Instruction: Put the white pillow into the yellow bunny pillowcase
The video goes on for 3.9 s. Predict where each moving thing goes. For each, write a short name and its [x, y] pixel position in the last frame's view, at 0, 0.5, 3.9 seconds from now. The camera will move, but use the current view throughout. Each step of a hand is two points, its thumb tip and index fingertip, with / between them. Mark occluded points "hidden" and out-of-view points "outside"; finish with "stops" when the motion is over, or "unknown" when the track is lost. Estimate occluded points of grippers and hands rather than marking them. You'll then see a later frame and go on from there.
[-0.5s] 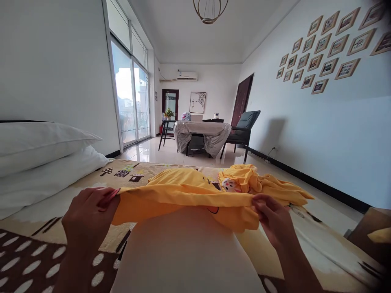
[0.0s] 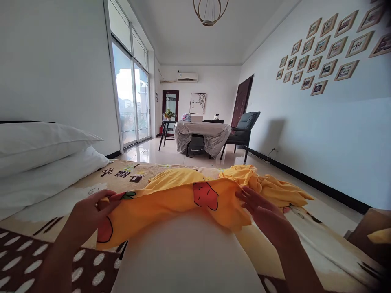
yellow bunny pillowcase: [176, 198] [178, 197] [180, 184]
white pillow: [186, 254] [186, 254] [191, 239]
right hand: [254, 205]/[244, 189] [237, 204]/[229, 211] [217, 243]/[221, 261]

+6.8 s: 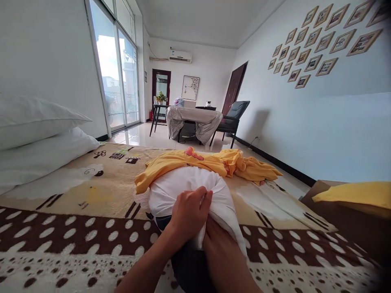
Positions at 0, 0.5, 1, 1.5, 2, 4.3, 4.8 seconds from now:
yellow bunny pillowcase: [178, 160] [178, 160] [178, 160] [178, 160] [178, 160] [188, 175] [187, 174]
white pillow: [192, 208] [192, 211] [193, 213] [192, 210] [193, 205] hidden [231, 213]
left hand: [210, 192]/[202, 205] [208, 188]/[199, 202] [201, 185]/[191, 199] [200, 181]/[192, 195] [200, 178]/[194, 190] [203, 196]/[212, 197] [206, 198]/[203, 186]
right hand: [208, 235]/[193, 216] [207, 255]/[192, 240] unknown

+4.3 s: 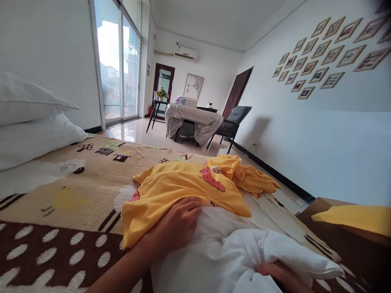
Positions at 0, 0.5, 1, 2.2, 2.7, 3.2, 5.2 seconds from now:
yellow bunny pillowcase: [180, 186] [179, 182] [163, 178] [163, 178] [186, 187] [187, 189] [162, 175]
white pillow: hidden [232, 248] [210, 229] [227, 251] [235, 263] [235, 259] [221, 229]
left hand: [197, 216]/[207, 217] [199, 214]/[198, 198] unknown

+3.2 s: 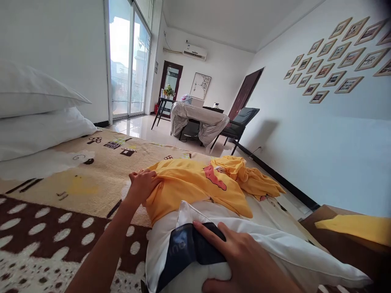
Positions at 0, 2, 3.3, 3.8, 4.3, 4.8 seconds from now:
yellow bunny pillowcase: [191, 186] [168, 171] [178, 171] [181, 175] [191, 167] [189, 171]
white pillow: [235, 252] [223, 224] [225, 228] [227, 235] [237, 224] [235, 234]
left hand: [156, 176]/[154, 180] [172, 183]/[174, 187] [177, 185]/[179, 188] [185, 192]/[185, 198] [184, 197]/[188, 195] [187, 195]/[189, 189]
right hand: [207, 290]/[195, 221] [195, 202]/[192, 173] [195, 199]/[198, 183] [192, 204]/[191, 205] [230, 187]/[228, 183] [229, 208]/[214, 201]

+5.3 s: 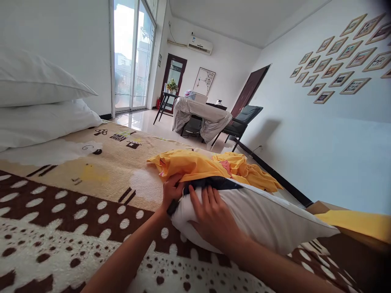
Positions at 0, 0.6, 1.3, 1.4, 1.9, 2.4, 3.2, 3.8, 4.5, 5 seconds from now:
yellow bunny pillowcase: [189, 165] [206, 165] [225, 162] [226, 163] [223, 165] [226, 167] [206, 159] [194, 157] [178, 155] [183, 163]
white pillow: [241, 218] [258, 213] [271, 220] [273, 220] [277, 213] [265, 218] [241, 214] [221, 206] [217, 201] [180, 229]
left hand: [184, 180]/[187, 179] [204, 196]/[215, 187] [212, 183]/[218, 186] [213, 184]/[219, 188] [233, 197]/[236, 200] [226, 191]/[228, 197] [206, 174]/[211, 174] [190, 168]/[195, 167] [182, 165]/[182, 162] [163, 187]/[165, 190]
right hand: [190, 224]/[192, 189] [220, 190]/[226, 187] [246, 200]/[257, 189] [246, 210]/[246, 200] [240, 200]/[238, 197] [285, 221]/[294, 202] [228, 204]/[227, 178] [201, 194]/[194, 182] [267, 203]/[286, 186] [202, 220]/[196, 211]

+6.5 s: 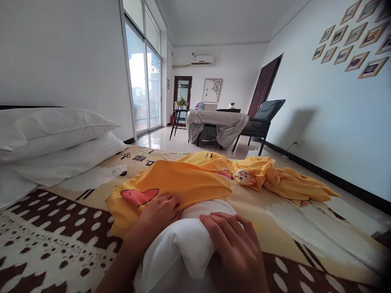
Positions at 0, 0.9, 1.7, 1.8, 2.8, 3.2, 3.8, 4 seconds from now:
yellow bunny pillowcase: [168, 186] [165, 172] [169, 160] [164, 158] [242, 176] [302, 211] [290, 195] [287, 192]
white pillow: [186, 244] [181, 220] [178, 200] [171, 199] [197, 219] [214, 232] [217, 229] [209, 220]
left hand: [178, 209]/[177, 211] [173, 191]/[164, 200] [159, 180]/[156, 186] [153, 179]/[148, 186] [160, 205]/[161, 230] [193, 193]/[183, 204] [198, 218]/[198, 242] [191, 213]/[196, 211]
right hand: [207, 233]/[195, 221] [169, 239]/[171, 205] [213, 202]/[213, 188] [201, 200]/[205, 177] unknown

